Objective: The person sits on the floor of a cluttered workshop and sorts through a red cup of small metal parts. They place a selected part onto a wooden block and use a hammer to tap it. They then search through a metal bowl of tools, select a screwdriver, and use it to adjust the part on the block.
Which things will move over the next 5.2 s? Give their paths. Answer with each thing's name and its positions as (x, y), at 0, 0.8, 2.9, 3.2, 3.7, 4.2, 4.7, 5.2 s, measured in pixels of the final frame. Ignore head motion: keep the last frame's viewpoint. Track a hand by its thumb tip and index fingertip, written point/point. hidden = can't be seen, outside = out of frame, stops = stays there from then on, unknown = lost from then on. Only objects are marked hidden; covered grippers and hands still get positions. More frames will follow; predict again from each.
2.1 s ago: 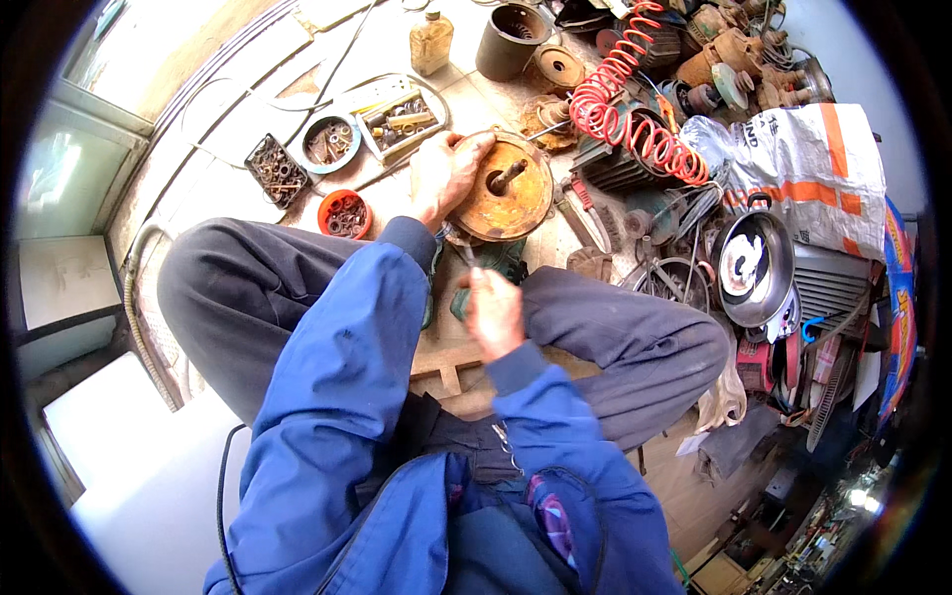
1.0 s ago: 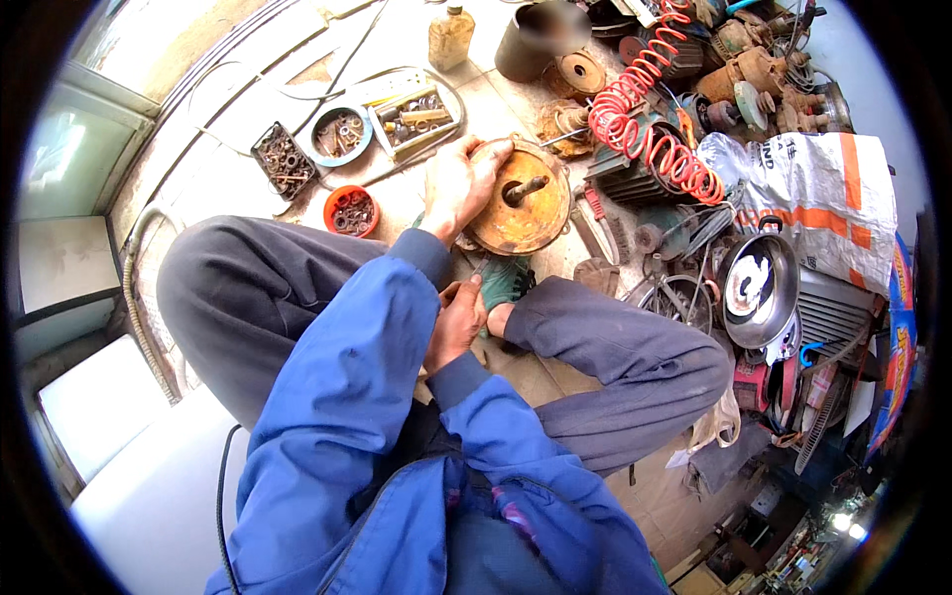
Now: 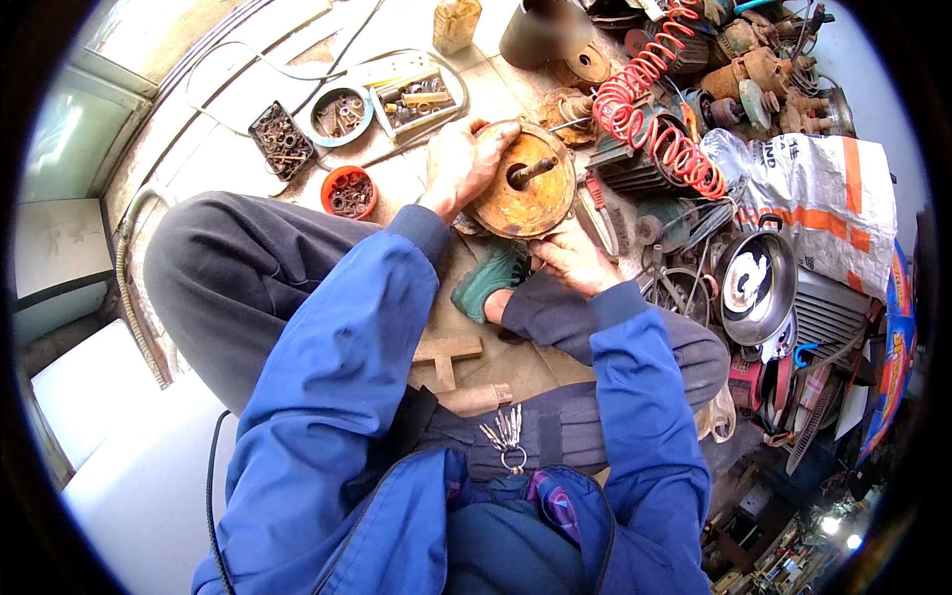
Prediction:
right hand: (530, 245)/(531, 268) (538, 249)/(544, 287) (482, 245)/(450, 267) (521, 266)/(514, 300) (530, 241)/(537, 273) (525, 248)/(534, 280) (487, 257)/(458, 283) (525, 257)/(524, 294)

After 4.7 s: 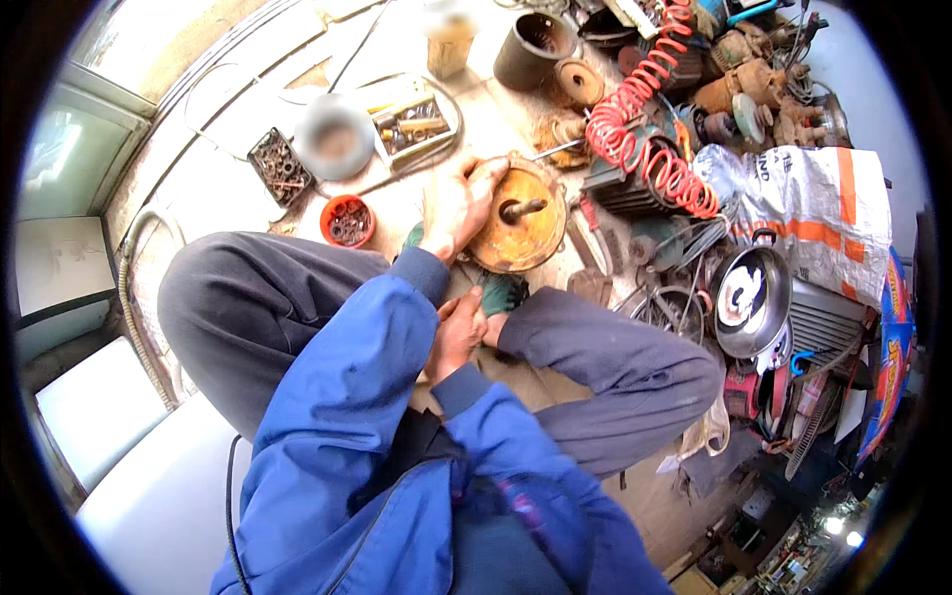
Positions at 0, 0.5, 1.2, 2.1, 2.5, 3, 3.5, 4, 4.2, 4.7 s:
metal wrench: hidden hidden (508, 278) (489, 283) (475, 275) (577, 237) (559, 222) (499, 124) (548, 136) (511, 271)
rusty pump motor with round flange and shaft: (513, 216) (511, 207) (513, 209) (513, 211) (507, 208) (500, 203) (501, 208) (475, 200) (473, 198) (477, 192)
left hand: (502, 164)/(491, 163) (501, 158)/(492, 159) (504, 159)/(495, 159) (499, 161)/(493, 161) (495, 158)/(490, 160) (481, 164)/(469, 151) (490, 160)/(492, 165) (443, 237)/(443, 223) (414, 211)/(419, 207) (458, 148)/(437, 154)
right hand: (480, 284)/(452, 310) (517, 283)/(516, 318) (511, 279)/(513, 312) (493, 288)/(480, 317) (488, 279)/(475, 304) (563, 249)/(554, 263) (538, 236)/(537, 264) (504, 146)/(515, 150) (552, 158)/(547, 177) (518, 279)/(511, 298)

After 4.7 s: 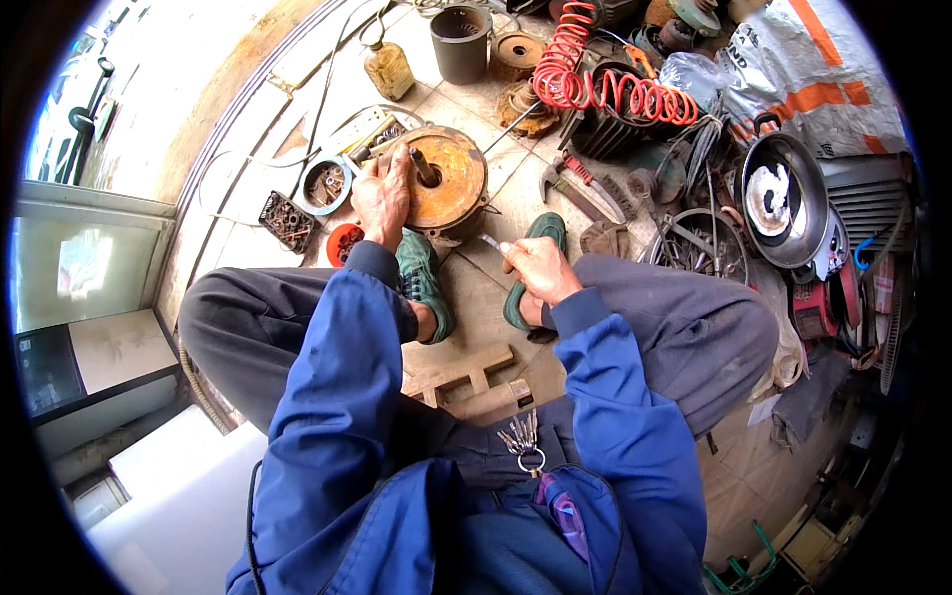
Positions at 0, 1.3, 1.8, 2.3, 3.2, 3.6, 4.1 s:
metal wrench: (494, 244) (483, 221) (488, 227) (476, 250) (471, 232) (439, 255) (429, 258)
left hand: (403, 150)/(395, 164) (373, 159)/(379, 166) (385, 154)/(391, 165) (424, 288)/(428, 298) (405, 151)/(400, 153) stops
right hand: (501, 249)/(505, 270) (495, 224)/(499, 244) (497, 232)/(504, 254) (486, 255)/(495, 271) (477, 236)/(486, 248) (431, 257)/(414, 275) (422, 259)/(410, 265)

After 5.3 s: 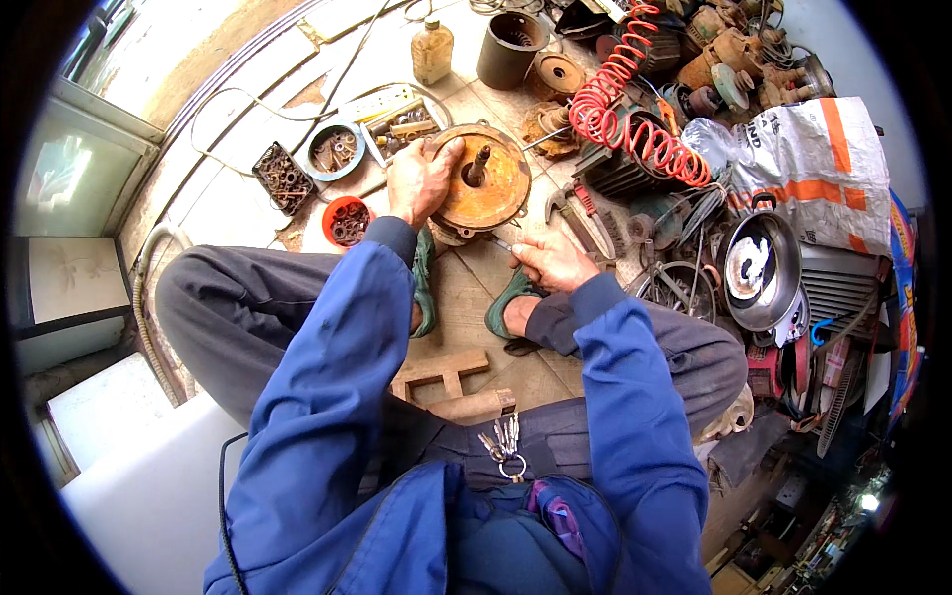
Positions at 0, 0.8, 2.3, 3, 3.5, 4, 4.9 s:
metal wrench: (504, 245) (508, 233) (505, 241) (471, 304) (417, 254) (478, 275) (520, 211)
rusty pump motor with round flange and shaft: (478, 178) (481, 182) (481, 182) (480, 185) (473, 181) (464, 186) (426, 192)
left hand: (458, 143)/(443, 150) (460, 147)/(447, 148) (462, 146)/(448, 146) (458, 148)/(444, 147) (457, 139)/(446, 140) (423, 148)/(431, 160) (412, 142)/(385, 142)
right hand: (515, 252)/(514, 267) (513, 235)/(519, 247) (516, 245)/(514, 263) (471, 265)/(454, 280) (437, 238)/(419, 239) (473, 253)/(463, 269) (528, 223)/(519, 240)

